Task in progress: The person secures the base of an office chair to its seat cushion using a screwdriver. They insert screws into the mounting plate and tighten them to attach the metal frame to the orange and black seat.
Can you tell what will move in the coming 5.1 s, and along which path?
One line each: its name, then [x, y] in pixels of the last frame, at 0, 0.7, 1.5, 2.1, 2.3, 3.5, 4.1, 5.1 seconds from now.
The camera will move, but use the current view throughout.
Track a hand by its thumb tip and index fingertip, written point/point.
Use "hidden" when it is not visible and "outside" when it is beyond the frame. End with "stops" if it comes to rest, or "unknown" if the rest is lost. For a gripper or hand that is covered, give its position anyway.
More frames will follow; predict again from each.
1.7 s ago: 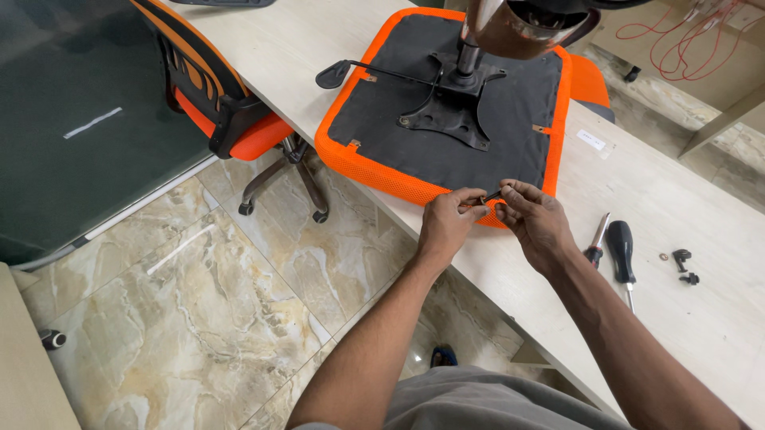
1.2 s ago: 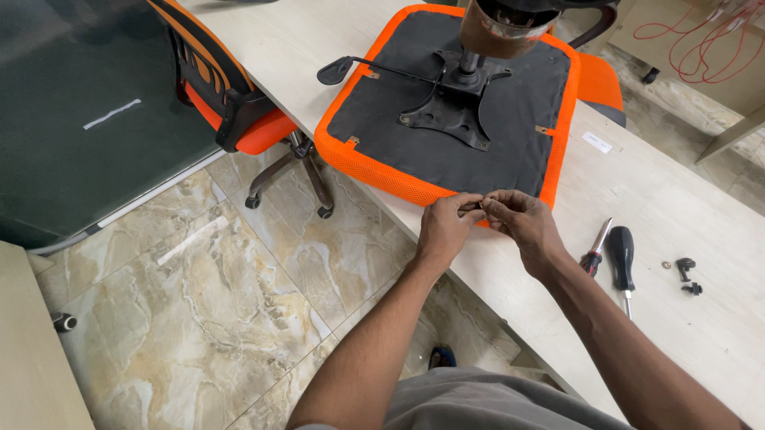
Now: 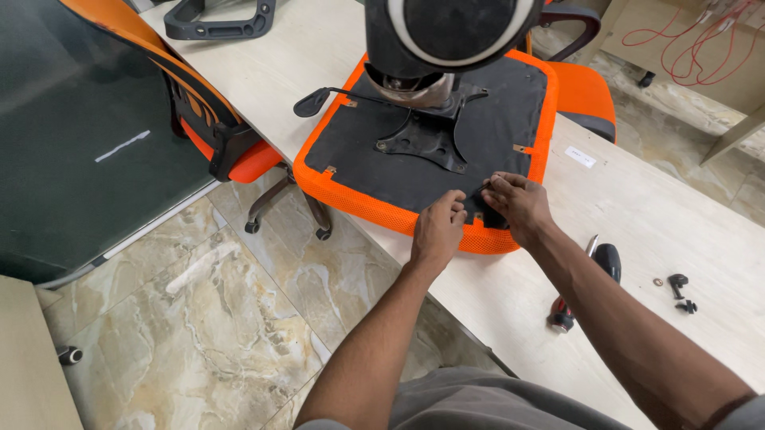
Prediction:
small bolt with washer: [488, 183] [472, 168] [468, 166] [475, 182] [474, 187] [463, 176] stops
left hand: [463, 214]/[461, 198] [404, 197]/[410, 193] [400, 185]/[407, 188] [406, 188]/[417, 191] [405, 186]/[417, 190] [404, 172]/[416, 167] [405, 167]/[416, 167] [404, 165]/[415, 167]
right hand: [496, 176]/[493, 175] [471, 162]/[480, 159] [461, 169]/[477, 161] [464, 180]/[474, 190] [462, 181]/[473, 196] [456, 170]/[478, 171] [463, 170]/[471, 176] [461, 172]/[475, 179]

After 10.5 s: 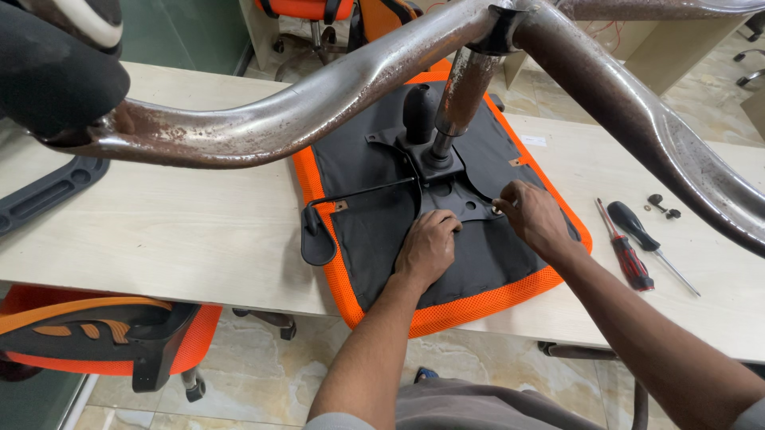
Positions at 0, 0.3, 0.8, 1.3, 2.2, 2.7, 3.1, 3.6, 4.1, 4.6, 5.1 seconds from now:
left hand: [450, 231]/[458, 227] [451, 231]/[459, 228] [451, 232]/[459, 228] [449, 231]/[458, 227] [452, 231]/[460, 227] [452, 232]/[460, 226] [461, 237]/[468, 216] [470, 239]/[471, 213] stops

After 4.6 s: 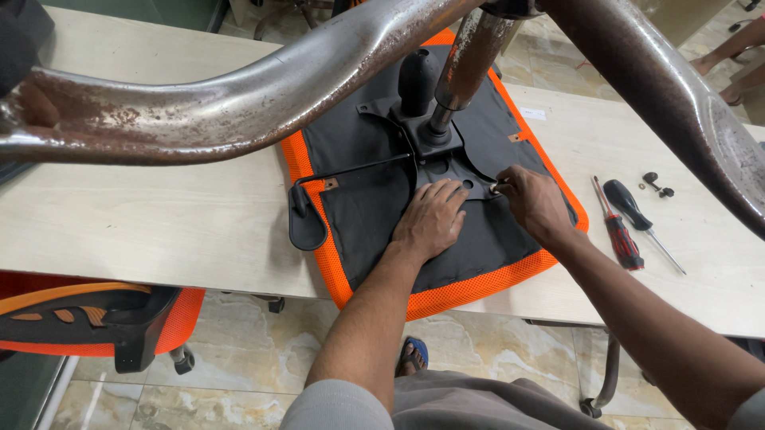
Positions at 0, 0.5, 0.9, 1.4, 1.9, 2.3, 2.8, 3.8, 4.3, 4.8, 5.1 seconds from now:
metal star-shaped wheeled chair base: [512, 6] [512, 6] [512, 6] [512, 6] [512, 6] [512, 6] [512, 6] outside outside outside outside
right hand: [492, 185]/[500, 179] [489, 183]/[509, 179] [491, 183]/[507, 174] [494, 188]/[508, 188] [484, 185]/[499, 173] [492, 186]/[500, 176] [644, 90]/[634, 73] [669, 95]/[667, 83] [704, 53]/[680, 47] [667, 61]/[661, 47] [612, 106]/[614, 79]

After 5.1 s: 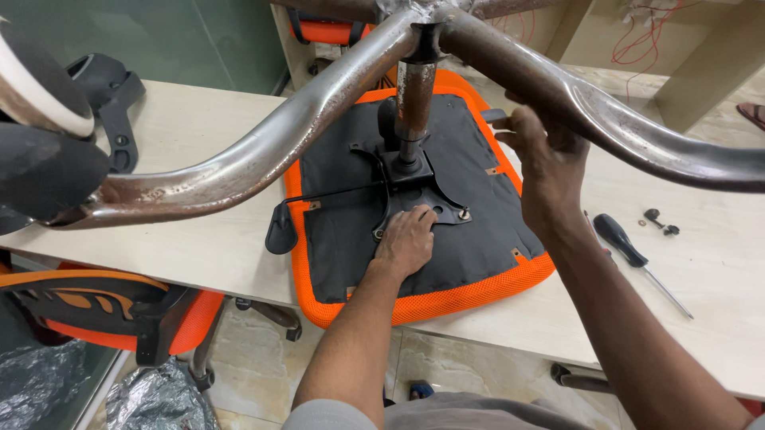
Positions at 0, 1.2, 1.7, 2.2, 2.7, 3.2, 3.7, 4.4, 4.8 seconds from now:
metal star-shaped wheeled chair base: [426, 19] [426, 41] stops
left hand: [433, 234]/[435, 217] [453, 222]/[450, 207] [452, 222]/[447, 209] [451, 222]/[445, 203] [452, 225]/[445, 203] [451, 223]/[446, 205] [452, 222]/[447, 207] [453, 222]/[449, 207] [461, 229]/[462, 207]
right hand: [520, 122]/[529, 101] [458, 206]/[468, 197] [463, 208]/[467, 200] [459, 209]/[471, 202] [461, 208]/[470, 208] [465, 214]/[479, 213] [465, 210]/[475, 204] [467, 210]/[471, 204] [611, 248]/[629, 235]

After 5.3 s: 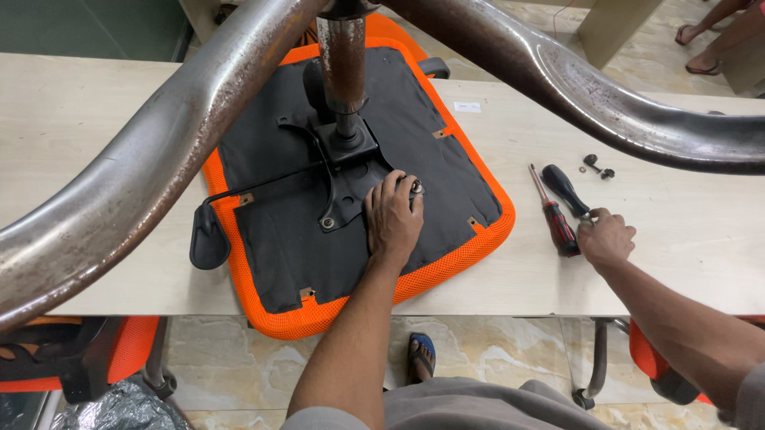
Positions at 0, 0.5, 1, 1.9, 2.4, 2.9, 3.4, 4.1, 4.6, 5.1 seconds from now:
black-handled screwdriver: [581, 210] [598, 142] [445, 131] [419, 125] [404, 131] [402, 118] [400, 118] [403, 117] [408, 120] [411, 120]
left hand: [420, 196]/[412, 178] [413, 196]/[404, 174] [413, 208]/[410, 177] [428, 181]/[419, 171] [424, 175]/[420, 174] [422, 174]/[421, 172] [422, 175]/[422, 176] [421, 167]/[421, 175] [423, 175]/[423, 180] [420, 174]/[423, 179]
right hand: [585, 227]/[592, 216] [575, 150]/[569, 149] [452, 132]/[445, 131] [423, 146]/[423, 137] [420, 120]/[409, 112] [407, 128]/[425, 110] [409, 130]/[411, 105] [410, 126]/[413, 103] [413, 133]/[420, 114] [414, 134]/[416, 108]

